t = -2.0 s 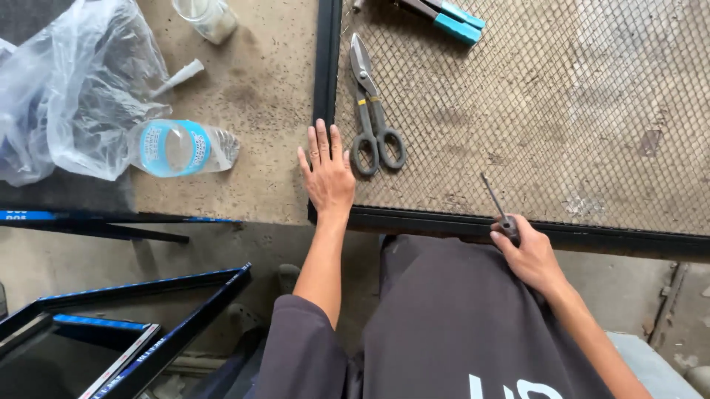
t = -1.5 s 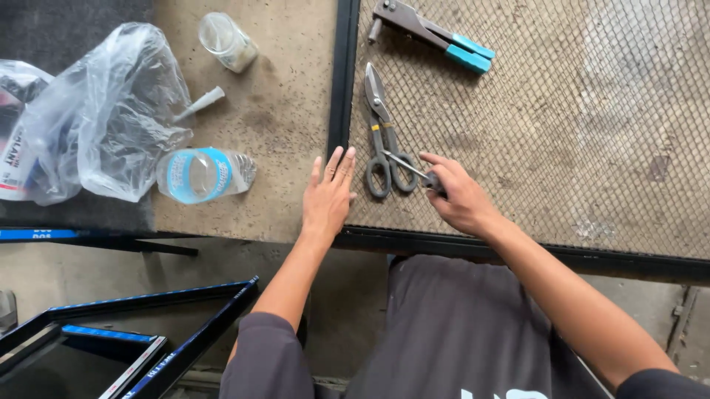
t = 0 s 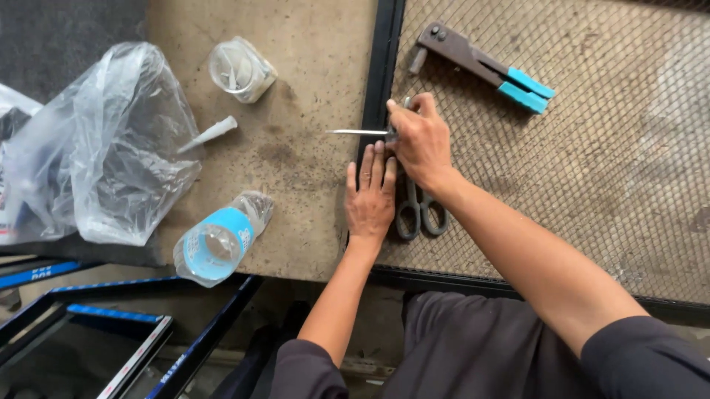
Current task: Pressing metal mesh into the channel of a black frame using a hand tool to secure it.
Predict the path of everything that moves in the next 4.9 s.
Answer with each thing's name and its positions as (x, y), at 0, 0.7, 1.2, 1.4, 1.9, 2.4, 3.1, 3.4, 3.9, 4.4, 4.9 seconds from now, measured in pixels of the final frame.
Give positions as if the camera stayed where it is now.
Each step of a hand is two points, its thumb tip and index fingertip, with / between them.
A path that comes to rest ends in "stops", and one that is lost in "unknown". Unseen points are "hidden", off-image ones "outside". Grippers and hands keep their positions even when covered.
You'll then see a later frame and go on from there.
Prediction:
screwdriver with dark handle: (377, 133) (375, 107) (380, 68) (376, 64) (378, 97) (390, 199) (382, 205) (381, 249) (378, 249) (380, 258) (381, 252)
gray tin snips: (415, 195) (415, 195) (415, 195) (415, 195) (415, 195) (415, 195) (419, 167) (421, 186) stops
left hand: (391, 175)/(392, 156) (390, 172)/(385, 148) (389, 172)/(383, 144) (387, 174)/(385, 144) (389, 171)/(386, 144) (387, 192)/(389, 166) (380, 228)/(386, 213) (377, 244)/(383, 233) (376, 262)/(378, 240) (383, 281)/(370, 258) (378, 276)/(371, 266)
right hand: (395, 145)/(398, 117) (391, 140)/(402, 54) (391, 110)/(422, 55) (388, 101)/(423, 53) (395, 99)/(414, 63) (417, 193)/(396, 162) (410, 193)/(388, 163) (408, 250)/(379, 222) (390, 269)/(382, 224) (391, 272)/(378, 231) (390, 267)/(378, 229)

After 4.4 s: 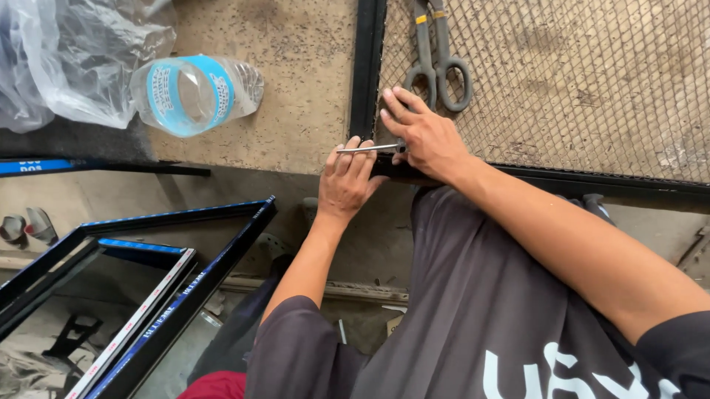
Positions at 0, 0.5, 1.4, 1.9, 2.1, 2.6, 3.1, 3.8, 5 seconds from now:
screwdriver with dark handle: (385, 147) (386, 140) (383, 136) (381, 138) (380, 139) (379, 145) (383, 141) (434, 148) (553, 163)
left hand: (389, 173)/(374, 147) (383, 172)/(375, 156) (371, 155)/(369, 149) (365, 153)/(365, 149) (369, 154)/(369, 151) (368, 162)/(367, 155) (373, 149)/(373, 145) (398, 135)/(399, 115) (392, 137)/(399, 104)
right hand: (398, 165)/(382, 114) (397, 159)/(382, 112) (392, 154)/(380, 108) (393, 154)/(381, 107) (407, 134)/(383, 108) (395, 141)/(381, 109) (409, 134)/(378, 116) (444, 146)/(422, 131) (560, 159)/(555, 138)

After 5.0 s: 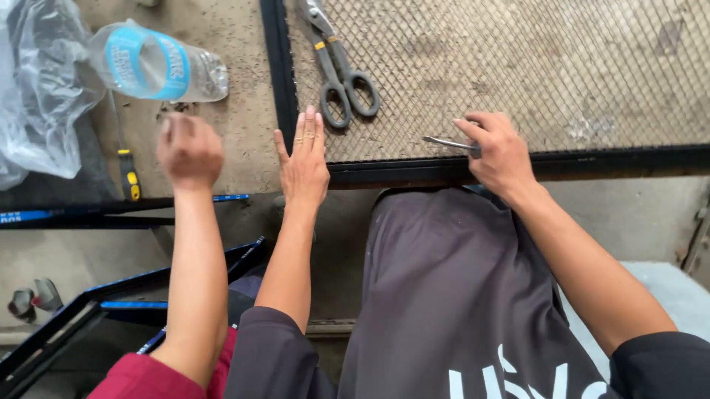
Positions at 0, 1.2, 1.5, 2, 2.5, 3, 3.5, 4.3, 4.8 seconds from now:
screwdriver with dark handle: (464, 146) (311, 86) (298, 85) (301, 70) outside (308, 29) outside outside (355, 106)
gray tin snips: (330, 49) (330, 49) (330, 49) (330, 49) (330, 49) (329, 53) outside outside outside
rivet gun with turquoise grips: hidden outside outside outside outside outside outside outside (364, 94)
left hand: (321, 147)/(318, 116) (321, 156)/(303, 95) (320, 159)/(301, 88) (317, 154)/(308, 74) (308, 122)/(298, 55) (301, 126)/(299, 54) (300, 134)/(299, 59) (320, 146)/(309, 80) (321, 136)/(310, 121)
right hand: (470, 142)/(458, 124) (341, 70)/(301, 51) (327, 72)/(302, 62) (313, 69)/(294, 54) outside (319, 39)/outside outside outside (371, 112)/(366, 84)

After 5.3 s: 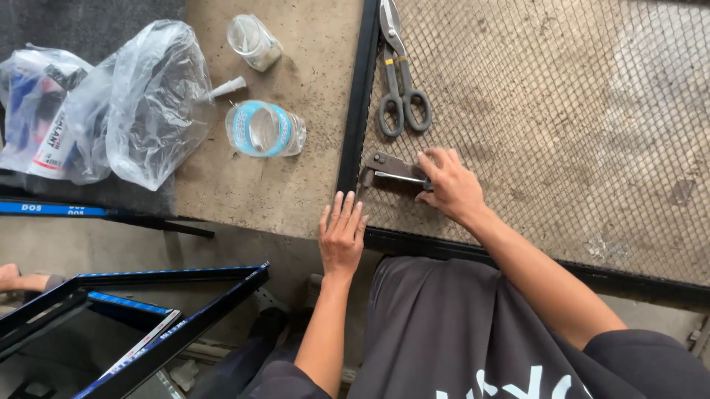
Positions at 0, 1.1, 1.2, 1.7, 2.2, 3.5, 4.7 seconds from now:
screwdriver with dark handle: (413, 180) outside outside outside (678, 395) outside outside
rivet gun with turquoise grips: (416, 177) (434, 180) stops
left hand: (367, 217)/(362, 203) (594, 267)/(605, 234) (618, 285)/(619, 234) (606, 285)/(621, 260) (676, 292)/(701, 265) outside outside
right hand: (424, 200)/(418, 155) outside outside outside outside/(668, 398) outside outside

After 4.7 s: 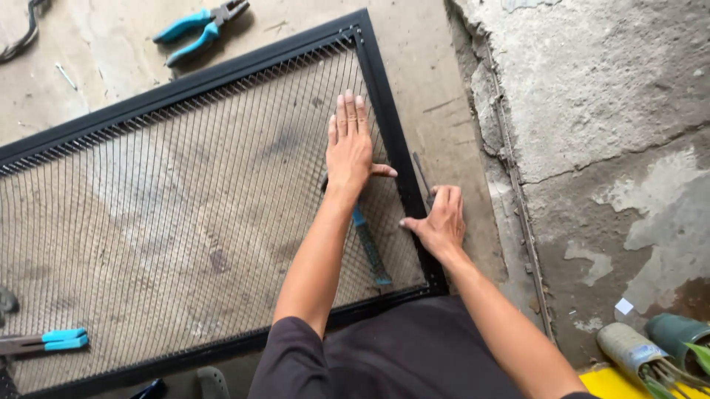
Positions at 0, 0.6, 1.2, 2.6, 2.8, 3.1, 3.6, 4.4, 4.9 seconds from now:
screwdriver with dark handle: (427, 188) (424, 191) (380, 180) (377, 166) (375, 169) (375, 164) (373, 165) (394, 205) (400, 230)
pliers with turquoise handles: (203, 29) (203, 29) (203, 29) hidden hidden (193, 95) (400, 245) (408, 232) (418, 227)
left hand: (396, 179)/(360, 101) (388, 151)/(355, 53) (391, 139)/(359, 54) unknown
right hand: (405, 226)/(433, 194) (401, 228)/(431, 200) (378, 204)/(389, 180) (391, 203)/(373, 130) (390, 203)/(372, 130) (395, 197)/(375, 126) (388, 204)/(372, 129) (403, 212)/(399, 181) (403, 246)/(415, 219)

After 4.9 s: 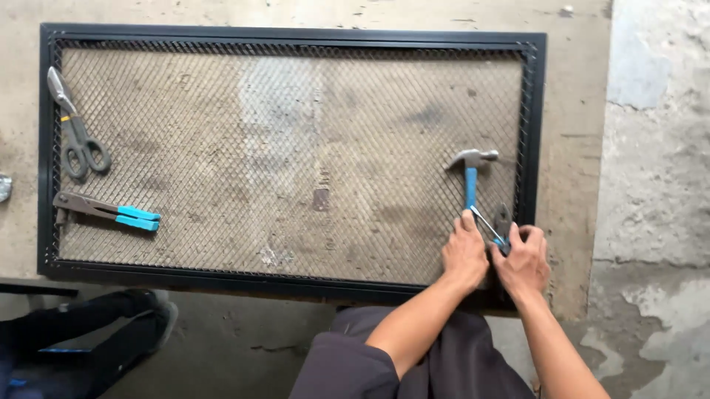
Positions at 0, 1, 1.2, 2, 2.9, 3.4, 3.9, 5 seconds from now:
screwdriver with dark handle: (494, 233) (501, 236) (501, 235) (497, 237) (528, 213) (468, 71) (465, 73) (460, 77)
pliers with turquoise handles: (505, 238) (511, 239) (512, 238) (510, 239) (529, 212) (492, 55) (475, 65) (474, 54)
claw hammer with blue handle: (470, 203) (296, 60) (293, 59) (297, 68) stops
left hand: (483, 255)/(467, 216) (249, 70)/(272, 36) (292, 77)/(284, 38) (318, 81)/(299, 48) (512, 157)/(521, 84) (516, 158)/(509, 116) (504, 152)/(520, 134) (433, 48)/(434, 27)
right hand: (492, 248)/(512, 226) (498, 239)/(519, 227) (499, 242)/(521, 227) (498, 243)/(520, 223) (516, 215)/(539, 197) (492, 59)/(476, 39) (475, 75)/(462, 56) (484, 83)/(467, 49)

